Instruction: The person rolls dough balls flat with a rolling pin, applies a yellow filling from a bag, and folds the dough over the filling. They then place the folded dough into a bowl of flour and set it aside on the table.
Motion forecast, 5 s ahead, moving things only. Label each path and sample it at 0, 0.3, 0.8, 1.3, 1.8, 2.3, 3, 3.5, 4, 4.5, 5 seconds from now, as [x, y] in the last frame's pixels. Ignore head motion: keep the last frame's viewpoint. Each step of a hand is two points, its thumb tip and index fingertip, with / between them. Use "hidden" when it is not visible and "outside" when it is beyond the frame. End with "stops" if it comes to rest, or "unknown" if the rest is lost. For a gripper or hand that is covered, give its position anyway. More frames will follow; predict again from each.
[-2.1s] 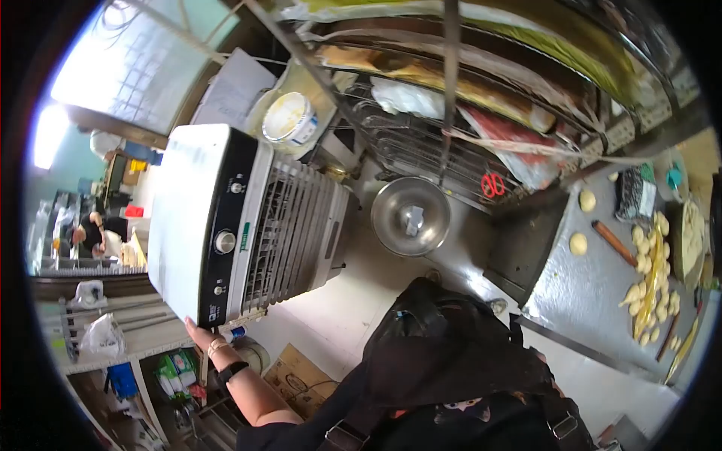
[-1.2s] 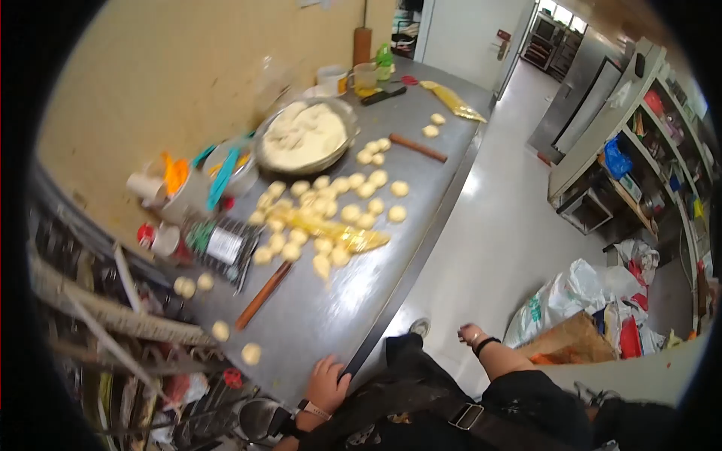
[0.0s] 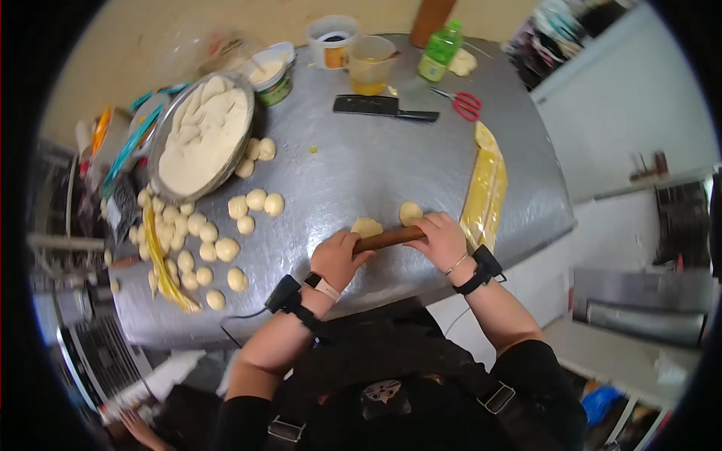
wooden rolling pin: [388, 238] [395, 220] [379, 175] [405, 240] [306, 216] [290, 231] stops
piping bag of yellow filling: [485, 192] [485, 192] [485, 192] [485, 192] [485, 192] [479, 217] [469, 236] [468, 234] [444, 235] [435, 238] [454, 179]
left hand: [371, 256]/[360, 241] [372, 217]/[344, 196] [359, 186]/[354, 174] [390, 243]/[358, 214] [308, 251]/[296, 244] [337, 280]/[327, 265] [339, 281]/[332, 268] unknown
right hand: [411, 245]/[417, 226] [412, 202]/[419, 176] [403, 173]/[398, 159] [419, 234]/[424, 199] [477, 158]/[510, 148] [470, 192]/[468, 182] [428, 214]/[435, 209] [430, 210]/[437, 210] [402, 221]/[408, 218] [382, 216]/[390, 217] [385, 181]/[385, 165]

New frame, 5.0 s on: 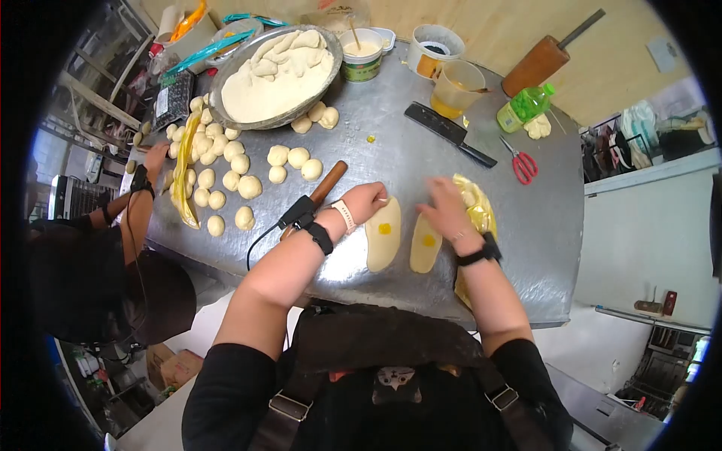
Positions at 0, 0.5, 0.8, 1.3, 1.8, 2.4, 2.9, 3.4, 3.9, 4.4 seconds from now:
piece of dough: [384, 233] [383, 249] [382, 252] [382, 243] stops
piece of dough: [426, 242] [426, 242] [426, 242] [426, 240] [422, 255] [423, 259] [433, 268] [258, 104] [263, 104] hidden
left hand: [384, 205]/[381, 200] [373, 294]/[378, 274] [366, 269]/[372, 246] [394, 208]/[384, 209] [410, 288]/[415, 279] [411, 256]/[419, 242] [422, 284]/[429, 269] [261, 98]/[261, 97] [271, 97]/[263, 95] [355, 120]/[360, 100]
right hand: [421, 199]/[428, 185] [388, 295]/[387, 276] [396, 269]/[399, 248] [432, 217]/[431, 210] [424, 293]/[429, 280] [443, 270]/[442, 250] [451, 197]/[456, 185] [433, 201]/[444, 178] [432, 203]/[443, 181] [431, 203]/[442, 184]

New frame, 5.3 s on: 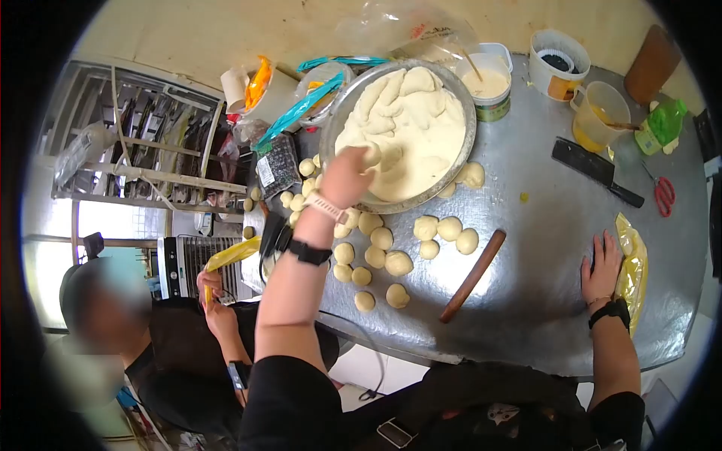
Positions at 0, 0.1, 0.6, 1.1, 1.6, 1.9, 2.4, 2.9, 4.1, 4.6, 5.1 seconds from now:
wooden rolling pin: [473, 276] [473, 276] [473, 276] [473, 276] [473, 276] [473, 276] [473, 276] [469, 268] [556, 296] [536, 354] [553, 252]
piece of dough: [368, 157] [399, 183] [404, 181] [373, 110] hidden hidden hidden hidden hidden hidden hidden
piece of dough: [449, 228] [449, 228] [449, 228] [449, 228] [452, 229] [536, 313] [539, 309] [540, 320] [537, 297] [528, 303] [528, 303]
piece of dough: [467, 240] [467, 240] [467, 240] [467, 240] [465, 238] [570, 303] [566, 315] [574, 320] [570, 296] [561, 306] [561, 306]
left hand: [382, 183]/[377, 158] [392, 186]/[391, 173] [400, 168]/[396, 165] [373, 104]/[358, 100] [447, 236]/[452, 220] [537, 325]/[530, 295] [534, 314]/[546, 297] [468, 292]/[453, 277] [538, 298]/[543, 282] [514, 361]/[523, 341] [528, 207]/[522, 187]
right hand: [589, 262]/[598, 237] [590, 259]/[598, 235] [590, 262]/[598, 237] [590, 261]/[599, 237] [467, 249]/[464, 231] [567, 313]/[568, 290] [564, 325]/[565, 303] [588, 319]/[620, 284] [579, 305]/[583, 285] [557, 367]/[567, 346] [589, 213]/[609, 188]

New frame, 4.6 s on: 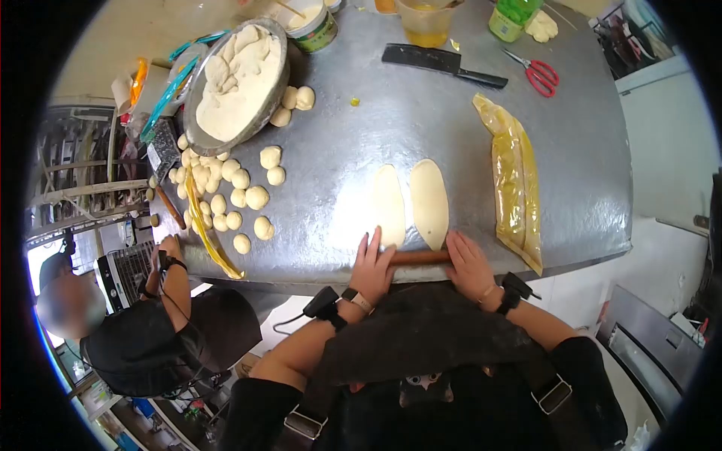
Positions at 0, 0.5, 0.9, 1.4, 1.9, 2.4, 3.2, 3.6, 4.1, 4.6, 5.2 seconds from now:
wooden rolling pin: [420, 258] [399, 146] [380, 82] stops
piping bag of yellow filling: [514, 183] [514, 183] [510, 181] [500, 216] [492, 224] [490, 229] [460, 222] [453, 221] [470, 196] [486, 165] [486, 165]
piece of dough: [388, 206] [388, 206] [388, 206] [388, 206] [388, 206] [388, 206] [388, 206] [388, 206] [388, 203] [390, 221] [387, 224]
left hand: [395, 270]/[394, 245] [349, 106]/[339, 90] [333, 192]/[330, 181] [345, 255]/[340, 241] [343, 254]/[340, 242] [342, 254]/[340, 243] [342, 254]/[339, 242] [342, 253]/[339, 240] [372, 173]/[368, 165] [376, 235]/[381, 227] [369, 241]/[372, 221]
right hand: [449, 269]/[451, 243] [424, 97]/[440, 67] [499, 154]/[518, 121] [480, 211]/[474, 190] [448, 202]/[451, 201] [440, 199]/[447, 193] [406, 203]/[411, 191] [393, 198]/[397, 191] [430, 153]/[436, 135] [401, 235]/[396, 226] [403, 234]/[399, 211]

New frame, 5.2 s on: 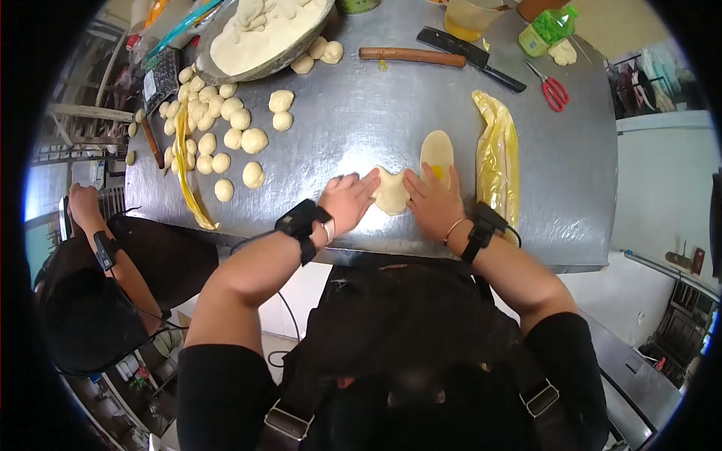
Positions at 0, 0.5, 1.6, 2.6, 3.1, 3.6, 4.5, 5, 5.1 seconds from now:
piece of dough: [437, 161] [436, 174] [437, 192] [272, 31] [283, 45] [301, 43] [283, 49] outside hidden
left hand: [372, 204]/[379, 183] [432, 134]/[427, 131] [422, 187]/[420, 176] [279, 22]/[284, 16] [292, 39]/[289, 39] [305, 46]/[312, 43] [276, 67]/[291, 55] outside [358, 40]/[366, 24]
right hand: [408, 202]/[408, 179] [446, 132]/[449, 128] [458, 187]/[456, 170] [462, 144]/[473, 118] stops

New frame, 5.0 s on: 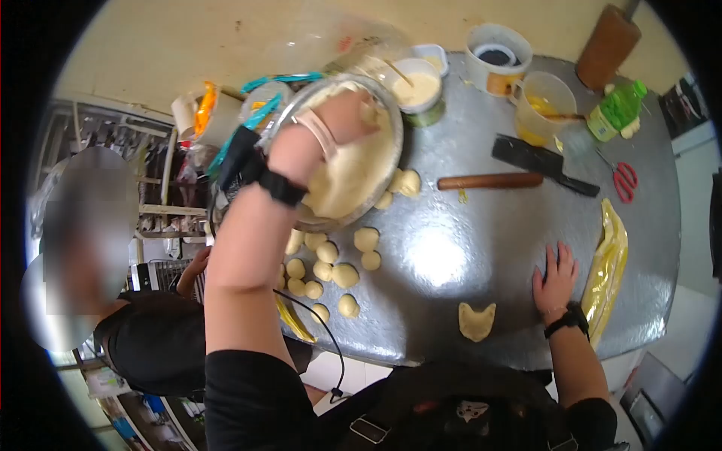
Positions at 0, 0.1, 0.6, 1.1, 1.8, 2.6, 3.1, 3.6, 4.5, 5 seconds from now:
piece of dough: [476, 322] [476, 322] [482, 321] [469, 326] [319, 179] hidden hidden hidden hidden hidden
piece of dough: [397, 180] [397, 180] [397, 180] [397, 180] [397, 180] [397, 180] [413, 213] [483, 297] [440, 345] [472, 316]
piece of dough: [410, 183] [410, 183] [410, 183] [410, 183] [410, 183] [410, 183] [427, 219] [498, 300] [549, 315] [524, 302]
left hand: [374, 132]/[370, 102] [439, 206]/[444, 177] [482, 329]/[477, 315] [466, 331]/[470, 312] [327, 188]/[326, 183] [370, 168]/[369, 151] [415, 217]/[420, 205] [482, 298]/[492, 279] [426, 355]/[443, 333] [471, 328]/[486, 305]
right hand: [540, 272]/[551, 246] [539, 271]/[550, 247] [521, 276]/[526, 254] [522, 260]/[530, 237] [523, 260]/[530, 236] [522, 261]/[530, 238] [523, 262]/[531, 241] [494, 304]/[497, 277] [550, 317]/[550, 297] [524, 309]/[523, 284]

